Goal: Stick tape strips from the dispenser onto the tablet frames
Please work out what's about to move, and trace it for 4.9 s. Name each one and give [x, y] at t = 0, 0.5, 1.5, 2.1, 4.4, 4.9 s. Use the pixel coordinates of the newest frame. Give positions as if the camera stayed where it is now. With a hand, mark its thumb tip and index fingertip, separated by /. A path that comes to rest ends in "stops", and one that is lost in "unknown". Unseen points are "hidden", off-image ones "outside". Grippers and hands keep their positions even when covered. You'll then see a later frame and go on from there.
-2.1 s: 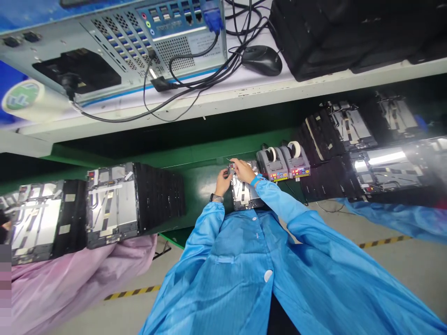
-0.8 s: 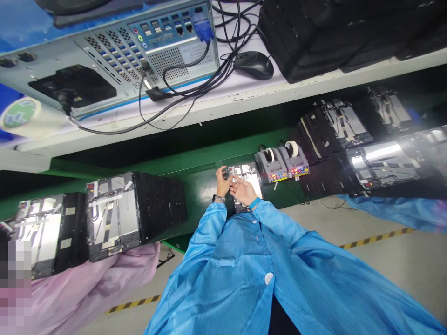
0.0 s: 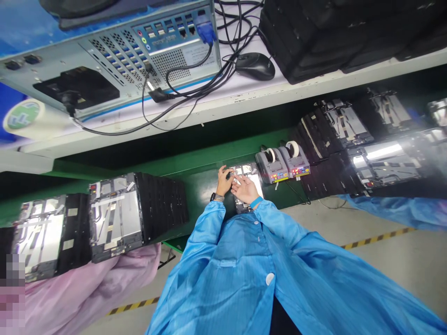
tablet frame with silver plate: [247, 187] [247, 187] [224, 189] [205, 189] [201, 194] [201, 194]
left hand: [233, 176]/[235, 172] [234, 175]/[235, 172] [211, 197]/[206, 189] [204, 191]/[199, 186] [233, 182]/[231, 183] [234, 182]/[231, 183]
right hand: [242, 176]/[236, 176] [241, 183]/[234, 176] [244, 203]/[242, 194] [278, 184]/[277, 185] [243, 179]/[244, 178] [245, 179]/[247, 180]

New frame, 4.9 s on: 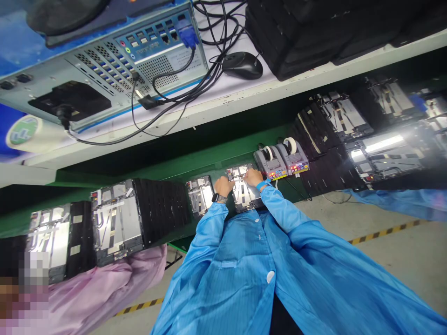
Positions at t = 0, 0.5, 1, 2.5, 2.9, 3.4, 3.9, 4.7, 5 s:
small white tape strip: hidden hidden hidden [302, 179] [276, 166] [242, 150] [242, 157] stops
left hand: [233, 182]/[230, 183] [249, 194]/[247, 184] [249, 197]/[247, 185] [248, 179]/[242, 170] [248, 171]/[244, 163] stops
right hand: [244, 178]/[246, 179] [244, 177]/[246, 179] [243, 178]/[249, 177] [296, 177]/[303, 182] [262, 172]/[267, 160] [250, 169]/[246, 151] [252, 170]/[244, 160] [249, 172]/[245, 155] [252, 168]/[244, 155]

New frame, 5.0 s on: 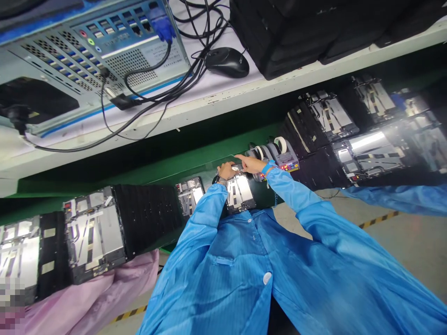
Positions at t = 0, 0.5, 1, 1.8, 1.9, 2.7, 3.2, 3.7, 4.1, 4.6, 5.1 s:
small white tape strip: [232, 155] hidden hidden [233, 154] [235, 149] [242, 171] [223, 170] [218, 165] [217, 165] hidden hidden
left hand: [241, 172]/[236, 165] [241, 171]/[236, 165] [241, 172]/[237, 165] [242, 172]/[236, 165] [242, 171]/[236, 165] [236, 165]/[231, 160] [222, 180]/[220, 176] [225, 179]/[220, 176] [224, 179]/[220, 176] [224, 178]/[220, 176] [223, 179]/[217, 174]
right hand: [244, 169]/[235, 155] [243, 171]/[234, 160] [241, 171]/[233, 160] [241, 171]/[236, 154] [243, 167]/[238, 149] [244, 176]/[241, 165] [230, 177]/[223, 169] [226, 175]/[219, 166] [227, 173]/[219, 167] [228, 175]/[220, 170] [228, 185]/[226, 179]

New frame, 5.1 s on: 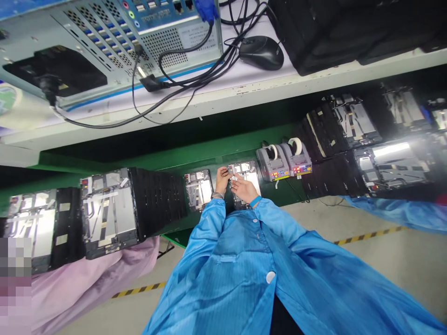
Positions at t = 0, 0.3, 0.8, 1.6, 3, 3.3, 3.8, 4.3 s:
tablet frame with silver plate: [244, 185] [244, 185] [244, 185] [244, 185] [248, 184] [248, 185] [205, 192] [198, 191]
small white tape strip: hidden hidden hidden hidden [265, 189] [264, 189] [241, 196] [264, 195]
left hand: [232, 174]/[226, 168] [232, 174]/[227, 166] [231, 175]/[233, 170] [233, 173]/[230, 167] [235, 190]/[234, 183] [235, 187]/[234, 185] [193, 197]/[194, 193] [185, 195]/[186, 192]
right hand: [238, 180]/[236, 175] [237, 177]/[234, 174] [240, 174]/[234, 175] [273, 179]/[270, 177] [265, 192]/[267, 193] [263, 194]/[265, 194] [246, 202]/[249, 202] [264, 198]/[267, 199]

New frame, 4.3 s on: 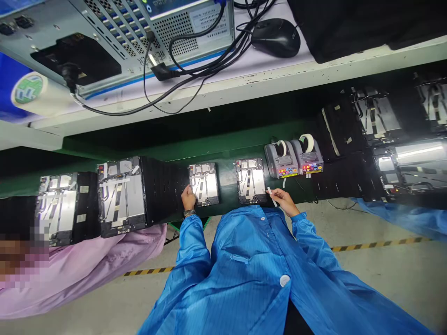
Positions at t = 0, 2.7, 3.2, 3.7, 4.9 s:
left hand: [191, 187]/[192, 185] [235, 173]/[231, 171] [237, 173]/[231, 172] [236, 174]/[232, 175] [228, 199]/[229, 196]

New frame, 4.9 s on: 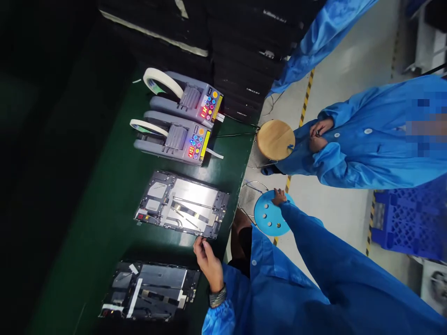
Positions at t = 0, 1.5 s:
left hand: [204, 245]/[202, 237] [186, 237]/[206, 222]
right hand: [274, 201]/[275, 189] [250, 181]/[246, 188]

